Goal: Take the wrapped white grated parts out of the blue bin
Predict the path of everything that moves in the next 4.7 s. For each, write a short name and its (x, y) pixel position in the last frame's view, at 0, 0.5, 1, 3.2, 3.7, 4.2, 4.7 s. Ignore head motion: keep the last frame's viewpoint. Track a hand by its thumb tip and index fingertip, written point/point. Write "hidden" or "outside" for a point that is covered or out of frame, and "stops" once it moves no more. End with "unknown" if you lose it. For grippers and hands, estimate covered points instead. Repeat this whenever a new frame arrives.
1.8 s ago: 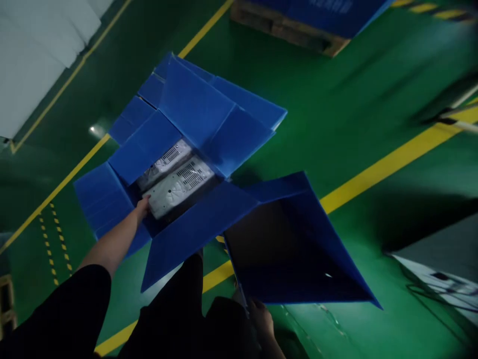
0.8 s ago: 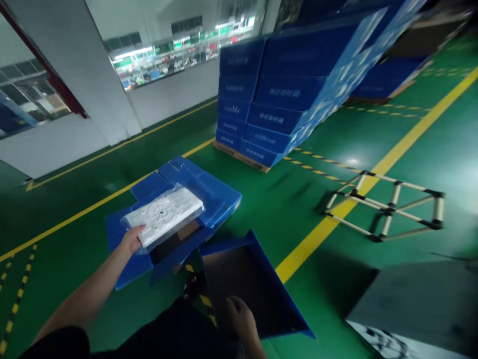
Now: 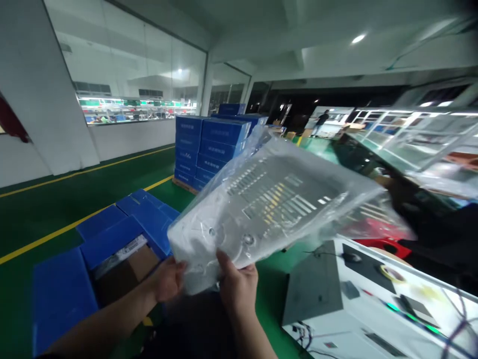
plastic-wrapped white grated part: (265, 207) (217, 243) (245, 274) (276, 284) (272, 278) (259, 302) (242, 294)
left hand: (187, 262)/(193, 259) (215, 316)/(223, 294) (158, 209)/(156, 217) (219, 300)/(234, 281) (220, 281)/(230, 256) (209, 271)/(223, 260) (210, 302)/(231, 302)
right hand: (219, 250)/(222, 246) (248, 279)/(242, 273) (283, 318)/(279, 314) unknown

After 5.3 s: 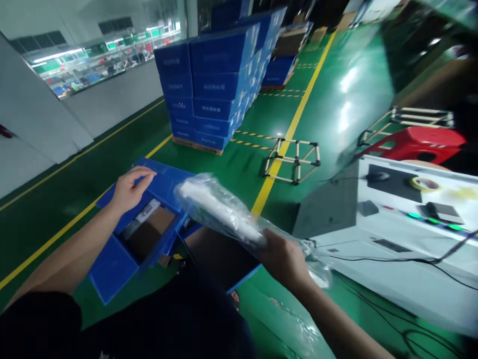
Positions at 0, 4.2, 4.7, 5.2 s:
plastic-wrapped white grated part: (228, 216) (206, 260) (206, 260) hidden
plastic-wrapped white grated part: (140, 218) (154, 233) (146, 234) (180, 216)
left hand: (153, 179)/(157, 178) (149, 231)/(146, 233) (137, 231)/(135, 231) (158, 228)/(163, 220)

